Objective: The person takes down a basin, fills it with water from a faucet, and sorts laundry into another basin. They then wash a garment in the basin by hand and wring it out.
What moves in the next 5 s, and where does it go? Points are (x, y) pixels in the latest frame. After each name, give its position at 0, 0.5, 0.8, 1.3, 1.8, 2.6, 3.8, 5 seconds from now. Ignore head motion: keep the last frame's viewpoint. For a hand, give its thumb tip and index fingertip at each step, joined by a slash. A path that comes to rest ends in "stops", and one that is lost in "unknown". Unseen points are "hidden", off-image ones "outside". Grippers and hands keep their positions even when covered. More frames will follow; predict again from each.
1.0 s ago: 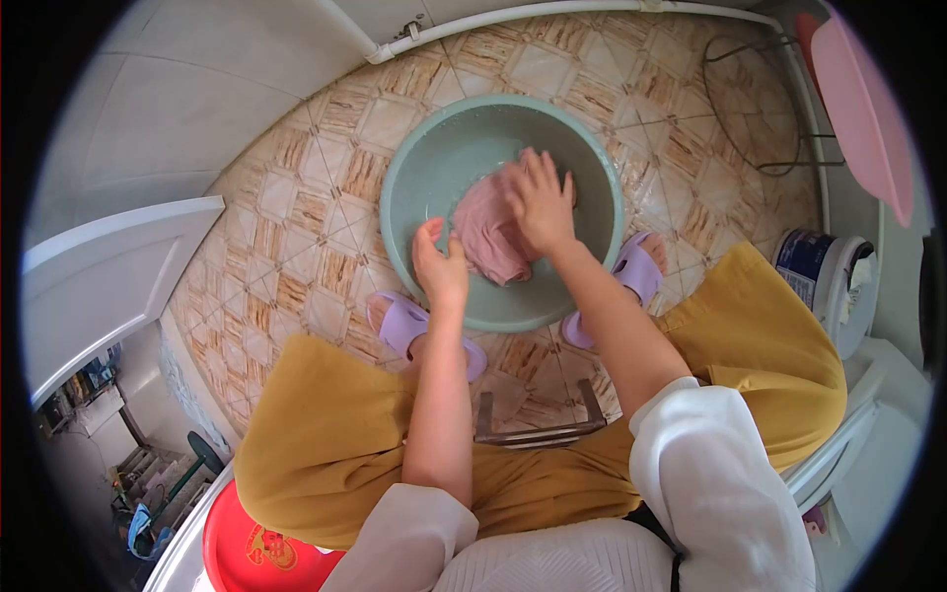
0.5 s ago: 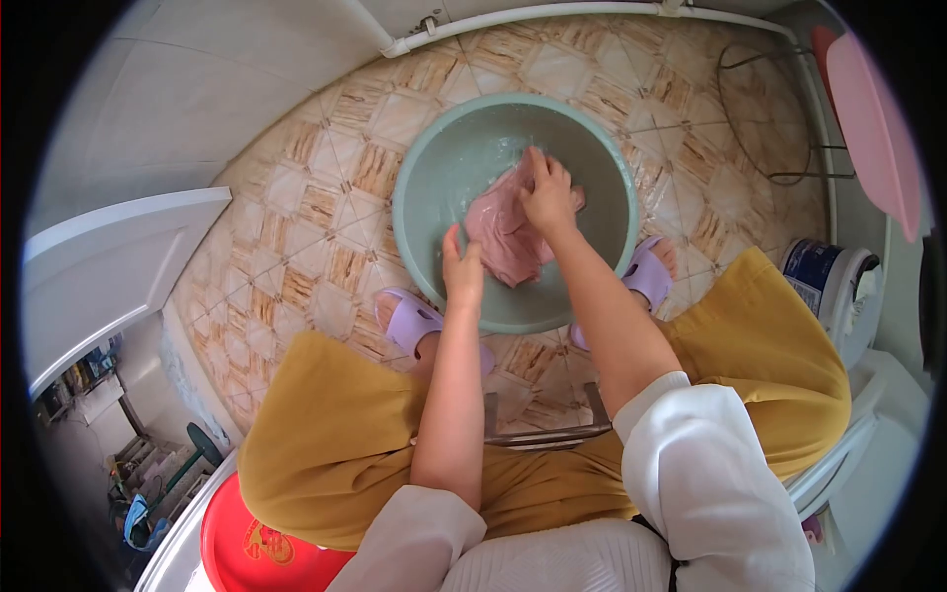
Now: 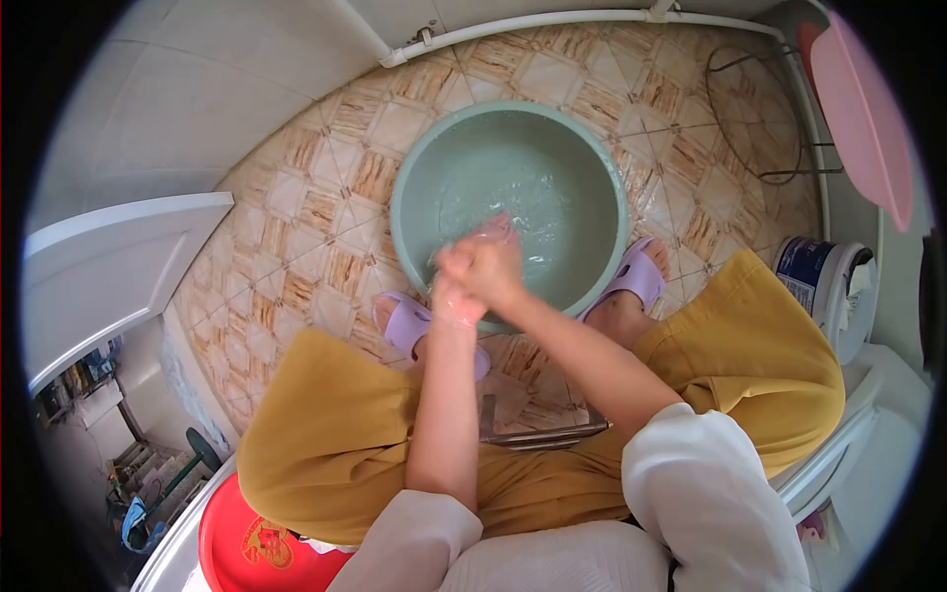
pink garment: (485, 240) (508, 240) (492, 232) (505, 225) (506, 212) (477, 233) (521, 224) (489, 248)
left hand: (445, 254)/(478, 239) (489, 239)/(505, 220) (477, 237)/(497, 221) (450, 228)/(467, 220) (465, 236)/(465, 229) (482, 261)/(491, 232) (446, 235)/(439, 257) (452, 238)/(481, 231)
right hand: (445, 264)/(459, 265) (514, 200)/(517, 218) (496, 203)/(501, 222) (555, 172)/(559, 191) (507, 229)/(499, 198) (472, 237)/(479, 242) (567, 174)/(568, 178) (438, 290)/(438, 286)

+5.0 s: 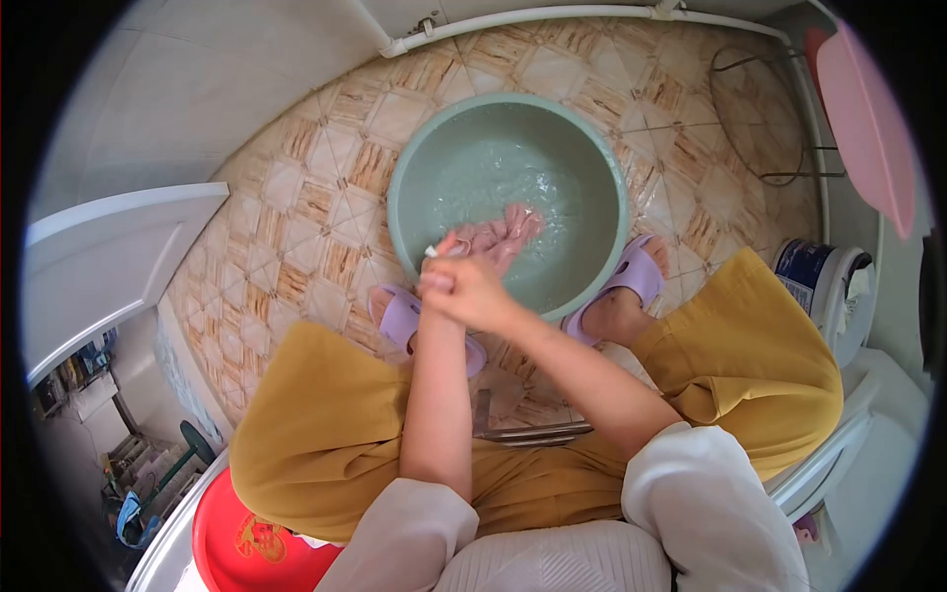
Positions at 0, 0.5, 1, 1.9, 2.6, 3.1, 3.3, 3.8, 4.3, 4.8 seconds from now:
pink garment: (488, 241) (501, 227) (507, 231) (495, 214) (507, 238) (488, 252) (493, 253) (503, 238) (437, 244) (400, 249)
green plastic basin: (507, 210) (507, 210) (507, 210) (507, 210) (507, 210) (507, 210) (507, 210) (507, 210) (508, 205) (558, 127)
left hand: (450, 230)/(480, 224) (478, 233)/(496, 208) (470, 222)/(484, 216) (467, 240)/(476, 247) (495, 243)/(493, 217) (471, 228)/(494, 225) (485, 223)/(505, 222) (492, 241)/(496, 222) (399, 238)/(420, 213) (350, 249)/(378, 217)
right hand: (436, 283)/(435, 279) (473, 222)/(490, 222) (522, 182)/(529, 198) (506, 210)/(517, 192) (510, 197)/(524, 195) (484, 251)/(499, 245) (472, 250)/(488, 250) (512, 207)/(510, 233) (594, 252)/(596, 238) (651, 174)/(656, 151)

